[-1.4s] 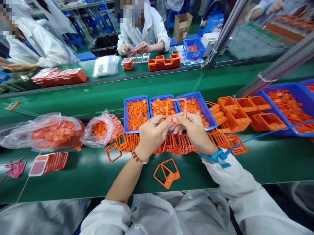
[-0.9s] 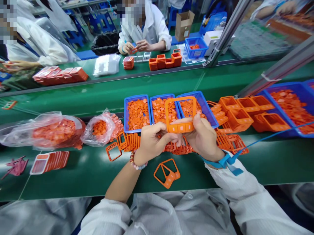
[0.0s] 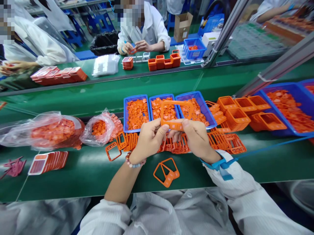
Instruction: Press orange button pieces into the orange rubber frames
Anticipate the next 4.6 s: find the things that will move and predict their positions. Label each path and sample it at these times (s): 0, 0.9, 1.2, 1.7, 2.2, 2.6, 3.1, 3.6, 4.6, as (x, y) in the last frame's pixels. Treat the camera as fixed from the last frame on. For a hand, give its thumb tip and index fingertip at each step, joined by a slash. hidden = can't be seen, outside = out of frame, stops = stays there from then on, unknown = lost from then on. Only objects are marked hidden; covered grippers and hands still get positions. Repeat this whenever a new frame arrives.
orange rubber frame: (176, 116) (179, 127) (180, 142) (159, 173) (166, 172) (158, 174) (160, 171) (164, 172) (164, 172)
orange rubber frame: (113, 151) (113, 151) (113, 151) (113, 151) (113, 151) (112, 152) (101, 153) (128, 152) (162, 126)
left hand: (170, 124)/(165, 135) (182, 131)/(175, 138) (177, 136)/(171, 148) (128, 161)/(134, 164) (91, 176)/(98, 173) (113, 163)/(112, 158) (100, 161)/(100, 159) (112, 149)/(116, 149) (156, 114)/(156, 119)
right hand: (182, 120)/(165, 128) (184, 133)/(169, 120) (175, 143)/(166, 128) (162, 184)/(155, 183) (170, 175)/(162, 172) (162, 178)/(156, 175) (164, 180)/(157, 174) (180, 134)/(176, 128) (199, 111)/(197, 113)

